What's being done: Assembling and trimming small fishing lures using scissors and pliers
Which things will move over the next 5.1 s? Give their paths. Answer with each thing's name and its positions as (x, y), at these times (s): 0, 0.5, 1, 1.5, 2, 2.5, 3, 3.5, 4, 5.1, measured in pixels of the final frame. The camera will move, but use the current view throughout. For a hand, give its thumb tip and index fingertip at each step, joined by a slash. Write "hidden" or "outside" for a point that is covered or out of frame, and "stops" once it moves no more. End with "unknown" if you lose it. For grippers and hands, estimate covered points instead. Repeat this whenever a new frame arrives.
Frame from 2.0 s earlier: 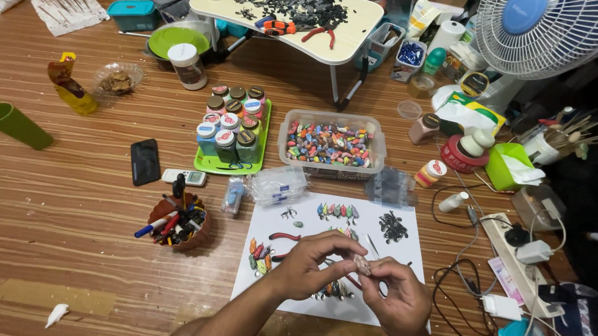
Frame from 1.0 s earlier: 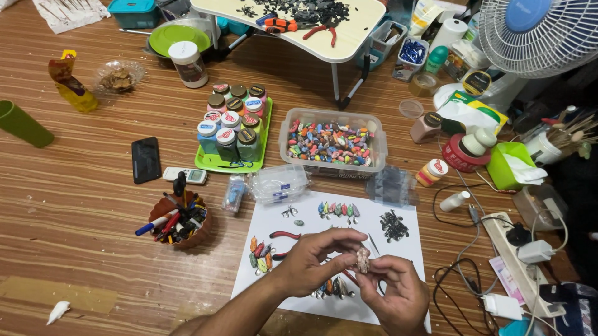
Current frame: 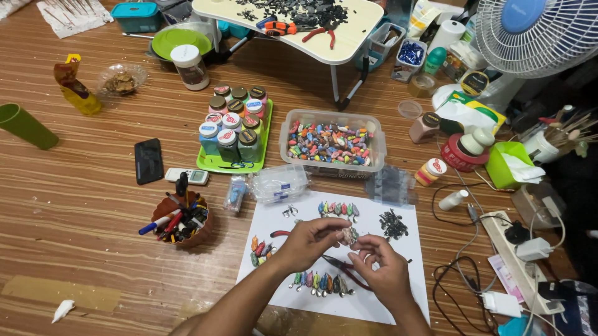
beige speckled fishing lure: (349, 235) (350, 240) (344, 234) (346, 241) (356, 256) (355, 260) (354, 264) (344, 256) (343, 241) (354, 254)
red-handled long-nose pliers: (344, 268) (344, 268) (346, 269) (375, 251) (404, 272) (401, 275) (401, 280) (393, 274) (351, 268) (351, 268)
left hand: (340, 238)/(349, 226) (341, 239)/(352, 231) (344, 241)/(350, 226) (348, 250)/(351, 241) (355, 267)/(368, 254) (353, 270)/(367, 257) (354, 274)/(370, 264) (344, 266)/(357, 257) (343, 250)/(346, 240) (351, 258)/(360, 246)
right hand: (352, 260)/(357, 243) (352, 258)/(356, 243) (367, 283)/(362, 270) (378, 266)/(376, 272) (416, 286)/(401, 274) (411, 287)/(404, 288) (410, 291)/(409, 296) (405, 285)/(397, 277) (355, 279)/(356, 269) (364, 262)/(364, 249)

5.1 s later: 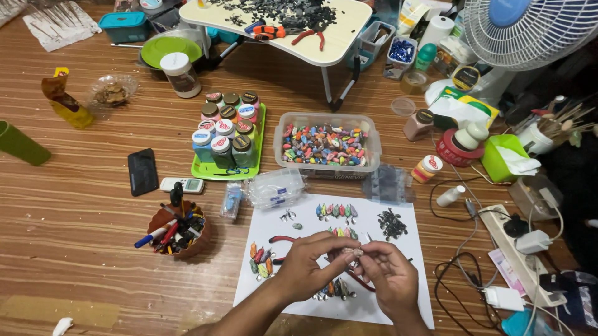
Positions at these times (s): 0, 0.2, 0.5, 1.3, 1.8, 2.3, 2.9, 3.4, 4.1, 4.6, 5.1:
beige speckled fishing lure: (353, 255) (352, 257) (350, 258) (350, 249) (352, 252) (319, 226) (325, 229) stops
left hand: (350, 260)/(358, 247) (349, 260)/(357, 249) (349, 263)/(358, 252) (342, 254)/(350, 239) (345, 252)/(354, 242) (326, 240)/(326, 220) (324, 236)/(326, 224) (327, 239)/(327, 223) (316, 231)/(317, 218) (298, 243)/(297, 236) (327, 303)/(320, 265)
right hand: (364, 263)/(364, 250) (362, 266)/(363, 252) (361, 270)/(362, 255) (354, 269)/(360, 248) (353, 262)/(358, 248) (371, 243)/(374, 230) (360, 246)/(360, 227) (356, 241)/(357, 227) (359, 249)/(359, 234) (362, 271)/(360, 259) (358, 285)/(365, 261)

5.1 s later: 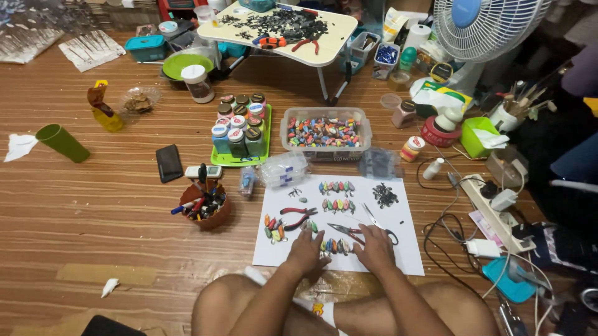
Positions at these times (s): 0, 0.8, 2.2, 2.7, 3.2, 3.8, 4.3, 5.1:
small gray-green lure body: (303, 200) (303, 200) (300, 201) (322, 210) (332, 212) hidden hidden hidden
left hand: (330, 259)/(322, 230) (291, 224)/(286, 212) (307, 216)/(305, 206) (324, 218)/(325, 214) (337, 220)/(336, 217) (315, 220)/(312, 216) stops
right hand: (357, 245)/(362, 226) (372, 215)/(378, 204) (349, 222)/(349, 216) (340, 224)/(339, 205) (342, 222)/(339, 198) (338, 217)/(338, 190) (341, 222)/(337, 199) (345, 219)/(345, 197)

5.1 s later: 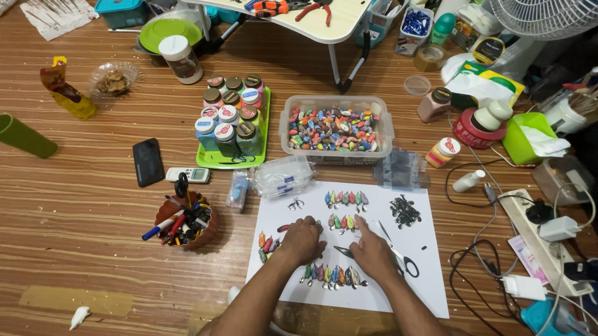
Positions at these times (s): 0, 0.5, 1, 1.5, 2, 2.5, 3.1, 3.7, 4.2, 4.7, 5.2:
small gray-green lure body: hidden hidden hidden hidden hidden hidden (339, 246) (350, 241) (349, 246) hidden hidden
left hand: (322, 242)/(318, 232) (322, 243)/(317, 232) (312, 230)/(313, 226) (290, 222)/(295, 210) (281, 232)/(284, 222) (298, 244)/(303, 229) (325, 250)/(331, 238) (304, 251)/(311, 243) (306, 262)/(312, 241) (302, 259)/(308, 242) (305, 250)/(304, 246)
right hand: (357, 247)/(357, 217) (360, 244)/(366, 213) (367, 243)/(374, 215) (361, 253)/(351, 241) (362, 261)/(350, 251) (353, 264)/(343, 253) (336, 257)/(337, 240) (348, 254)/(345, 237) (348, 259)/(345, 245) (345, 250)/(341, 248) (321, 263)/(322, 247)

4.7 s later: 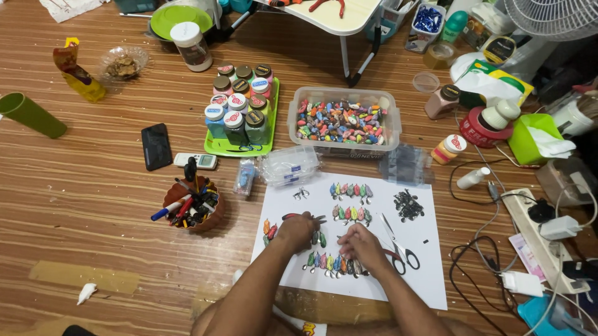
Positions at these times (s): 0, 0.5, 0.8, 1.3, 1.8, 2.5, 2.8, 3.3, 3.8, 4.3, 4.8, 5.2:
left hand: (308, 245)/(314, 229) (311, 237)/(310, 233) (313, 236)/(310, 239) (316, 234)/(316, 230) (332, 231)/(330, 215) (336, 233)/(335, 213) (330, 233)/(327, 212) (321, 230)/(319, 218) (322, 230)/(319, 218) (315, 225)/(317, 214) (308, 238)/(309, 227) (320, 242)/(319, 231)
right hand: (350, 238)/(346, 236) (326, 249)/(328, 234) (327, 247)/(327, 234) (333, 245)/(333, 233) (338, 233)/(346, 216) (339, 232)/(343, 213) (338, 234)/(341, 214) (339, 233)/(345, 213) (345, 233)/(354, 214) (356, 233)/(365, 218) (363, 242)/(359, 227) (334, 248)/(331, 233)

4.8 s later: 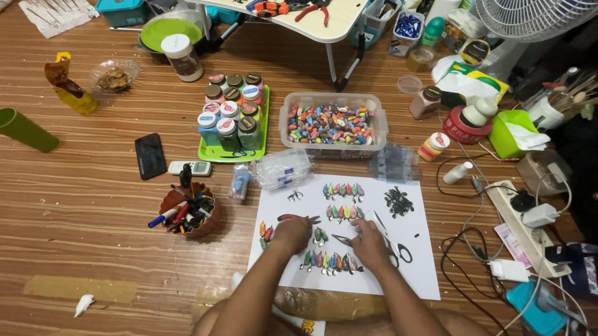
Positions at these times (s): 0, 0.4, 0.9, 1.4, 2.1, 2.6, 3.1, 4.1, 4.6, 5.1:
green fishing lures: (320, 235) (323, 237) (324, 235) (328, 229) (311, 207) (277, 204) stops
left hand: (303, 240)/(303, 230) (315, 243)/(313, 232) (322, 241)/(315, 229) (325, 220)/(331, 225) (315, 212)/(318, 205) (283, 208)/(275, 198) (278, 212)/(278, 199) (316, 229)/(315, 219) (315, 218)/(315, 198) (315, 200)/(311, 173)
right hand: (356, 241)/(351, 226) (329, 248)/(325, 234) (331, 244)/(327, 233) (331, 238)/(328, 226) (337, 224)/(336, 216) (303, 214)/(303, 204) (298, 214)/(298, 206) (368, 235)/(368, 229) (367, 202)/(366, 195) (365, 171)/(364, 165)

